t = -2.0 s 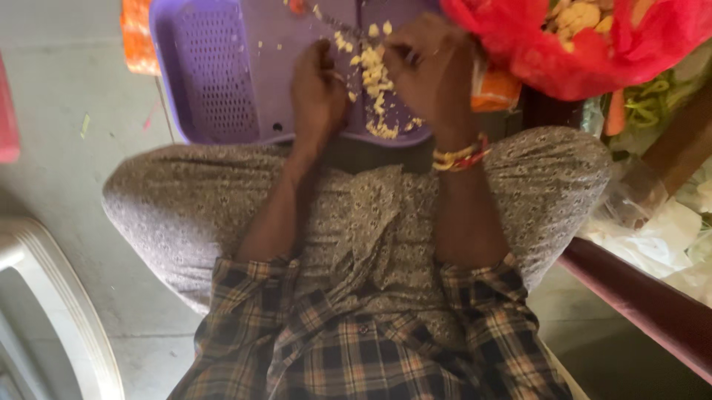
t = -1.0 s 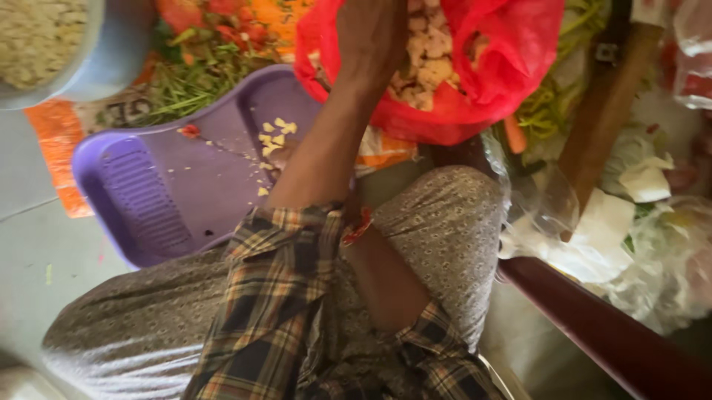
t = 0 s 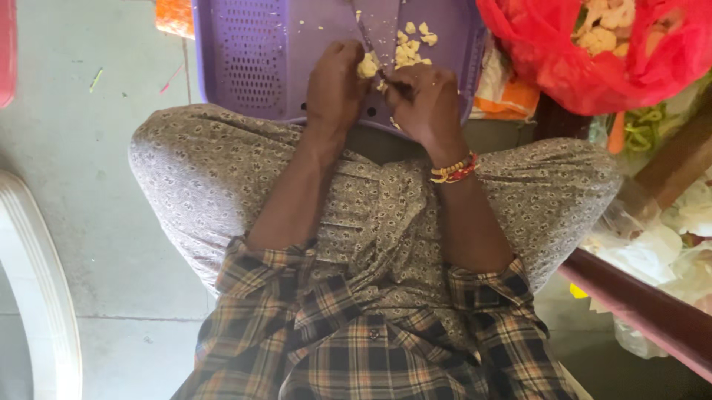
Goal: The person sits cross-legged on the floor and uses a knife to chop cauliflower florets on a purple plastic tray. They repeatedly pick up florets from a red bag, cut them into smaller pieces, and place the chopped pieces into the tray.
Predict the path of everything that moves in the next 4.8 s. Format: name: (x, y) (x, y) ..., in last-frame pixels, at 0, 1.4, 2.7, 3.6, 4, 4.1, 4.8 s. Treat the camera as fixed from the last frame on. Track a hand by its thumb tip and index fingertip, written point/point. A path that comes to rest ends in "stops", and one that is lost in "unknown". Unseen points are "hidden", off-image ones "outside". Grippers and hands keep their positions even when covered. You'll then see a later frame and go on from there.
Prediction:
metal knife: (372, 53) (366, 57) (377, 53) (373, 56) (368, 63) (375, 60) (354, 64)
small cauliflower floret: (366, 67) (366, 76) (362, 71) (362, 73) (359, 74) (360, 72) (351, 76)
left hand: (368, 81)/(358, 58) (355, 82)/(358, 64) (358, 83)/(352, 64) (349, 77)/(355, 60) (354, 84)/(355, 64) (353, 86)/(354, 70) (347, 79)/(348, 62)
right hand: (390, 86)/(389, 78) (380, 95)/(380, 89) (398, 77)/(398, 70) (394, 91)/(394, 87) (390, 101)/(390, 95) (393, 99)/(395, 95) (367, 105)/(366, 99)

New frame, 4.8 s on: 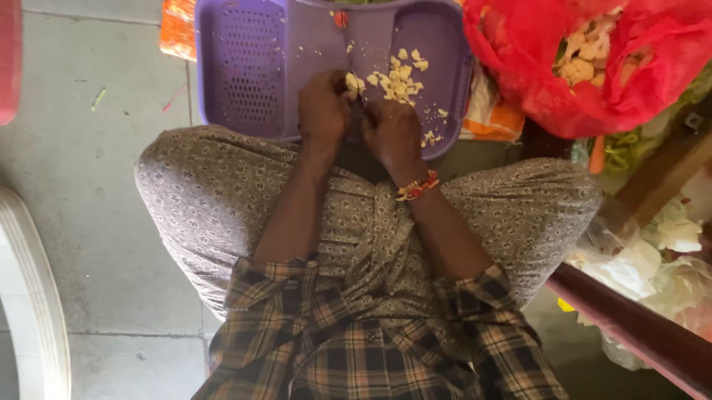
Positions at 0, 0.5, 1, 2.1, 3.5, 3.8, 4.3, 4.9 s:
metal knife: (356, 73) (372, 75) (376, 63) (377, 68) (374, 69) (385, 62) (377, 67) (386, 66)
small cauliflower floret: (353, 84) (358, 83) (371, 82) (376, 76) (368, 69) (376, 67) hidden hidden
left hand: (348, 87)/(350, 71) (363, 88)/(365, 57) (358, 89)/(365, 49) (370, 83)/(365, 77) (363, 75)/(359, 66) (363, 77)/(361, 71) (366, 79)/(361, 68) (360, 88)/(348, 67)
right hand: (367, 113)/(366, 107) (390, 109)/(390, 104) (398, 97)/(398, 92) (396, 97)/(397, 96) (390, 96)/(391, 93) (405, 88)/(406, 87) (395, 95)/(396, 94) (403, 90)/(406, 90)

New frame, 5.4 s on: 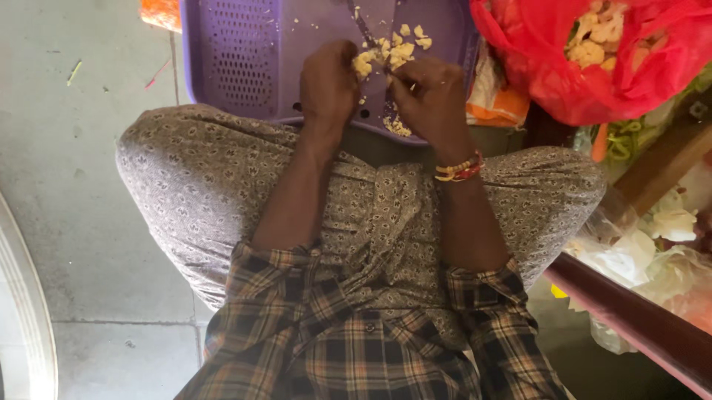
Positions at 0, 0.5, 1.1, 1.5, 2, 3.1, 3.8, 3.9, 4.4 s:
metal knife: (374, 47) (381, 45) (368, 47) (374, 45) (358, 58) (367, 54) (366, 50) (362, 50) (389, 28)
small cauliflower floret: (363, 63) (363, 56) (364, 68) (368, 68) (359, 67) (365, 68) (368, 64) (364, 62) (380, 47)
left hand: (354, 63)/(355, 54) (356, 61)/(353, 55) (362, 70)/(355, 65) (364, 78)/(353, 73) (352, 73)/(353, 63) (360, 67)/(353, 46) (359, 61)/(356, 39) (361, 61)/(357, 40) (374, 74)/(373, 41)
right hand: (395, 80)/(396, 81) (397, 81)/(398, 84) (386, 80)/(390, 84) (391, 83)/(393, 84) (377, 94)/(378, 92) (385, 90)/(390, 90) (385, 90)/(388, 87) (385, 91)/(387, 87) (421, 57)/(420, 45)

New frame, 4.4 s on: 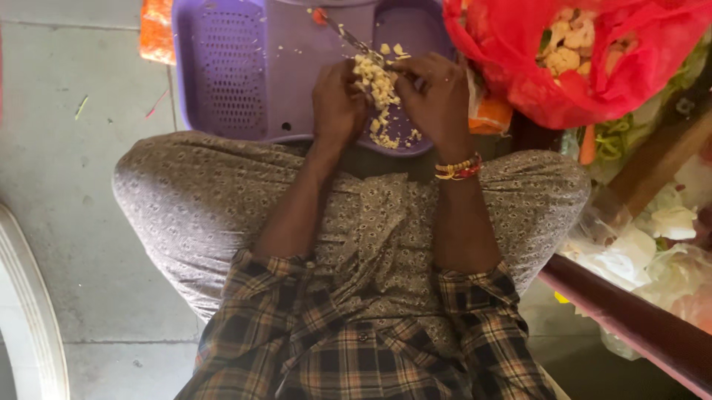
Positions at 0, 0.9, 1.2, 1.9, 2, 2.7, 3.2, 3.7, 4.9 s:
metal knife: (367, 51) (395, 40) (382, 44) (368, 56) (373, 56) (371, 54) (364, 61) (358, 67) (359, 59)
large cauliflower floret: hidden hidden hidden hidden hidden (588, 25) (364, 71) (335, 87) (347, 83)
left hand: (361, 94)/(357, 64) (350, 109)/(339, 80) (385, 79)/(378, 67) (565, 67)/(565, 67) (570, 66)/(573, 60) (572, 67)/(591, 51) (360, 81)/(356, 38) (333, 81)/(323, 76) (341, 94)/(334, 60)
right hand: (399, 75)/(398, 65) (426, 57)/(426, 49) (405, 79)/(402, 48) (426, 77)/(428, 46) (427, 75)/(429, 44) (426, 82)/(430, 59) (393, 85)/(395, 67) (375, 88)/(372, 78) (378, 81)/(379, 79)

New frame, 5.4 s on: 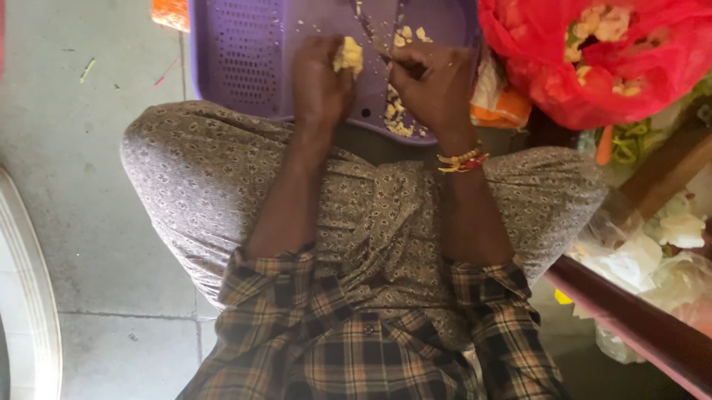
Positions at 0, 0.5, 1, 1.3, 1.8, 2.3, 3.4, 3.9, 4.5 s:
metal knife: (376, 42) (367, 49) (361, 51) (371, 51) (366, 46) (366, 45) (373, 51) (372, 46) (375, 38)
large cauliflower floret: (349, 56) (341, 56) (349, 52) (340, 47) (356, 51) (353, 49) (338, 59) (366, 64) (355, 49)
left hand: (344, 67)/(341, 36) (338, 59)/(334, 37) (344, 65)/(343, 47) (335, 63)/(333, 38) (365, 63)/(350, 33) (356, 61)/(354, 38) (339, 79)/(328, 47) (369, 82)/(359, 54) (355, 71)/(355, 58)
right hand: (397, 65)/(393, 63) (383, 76)/(382, 67) (361, 81)/(363, 83) (383, 82)/(383, 74) (394, 80)/(392, 73) (390, 77)/(391, 70) (395, 80)/(394, 72) (388, 63)/(386, 55) (396, 64)/(393, 65)

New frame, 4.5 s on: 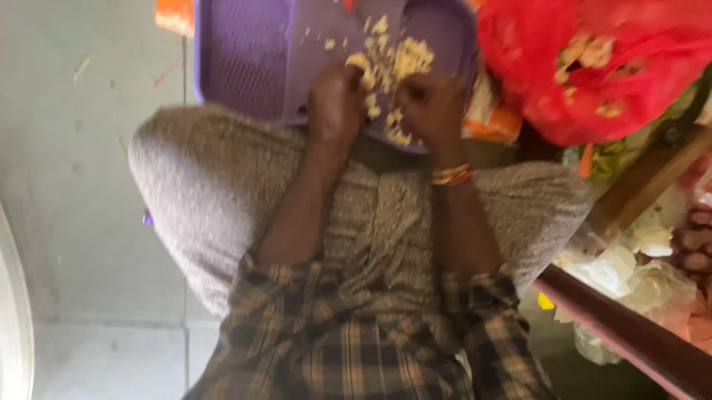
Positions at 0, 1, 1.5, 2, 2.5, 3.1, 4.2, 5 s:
metal knife: (380, 60) (378, 64) (372, 71) (371, 66) (383, 68) (382, 74) stops
large cauliflower floret: (360, 69) (356, 83) (349, 78) (365, 81) (357, 83) (362, 88) (361, 81) (362, 87)
left hand: (359, 89)/(360, 77) (351, 86)/(347, 67) (353, 86)/(334, 56) (353, 89)/(357, 56) (362, 102)/(345, 57) (368, 100)/(356, 69) (352, 84)/(347, 79) (355, 84)/(355, 69)
right hand: (400, 85)/(396, 85) (396, 84)/(393, 92) (389, 102)/(389, 101) (371, 100)/(373, 101) (388, 95)/(394, 100) (395, 98)/(396, 101) (392, 100)/(397, 104) (394, 96)/(400, 96)

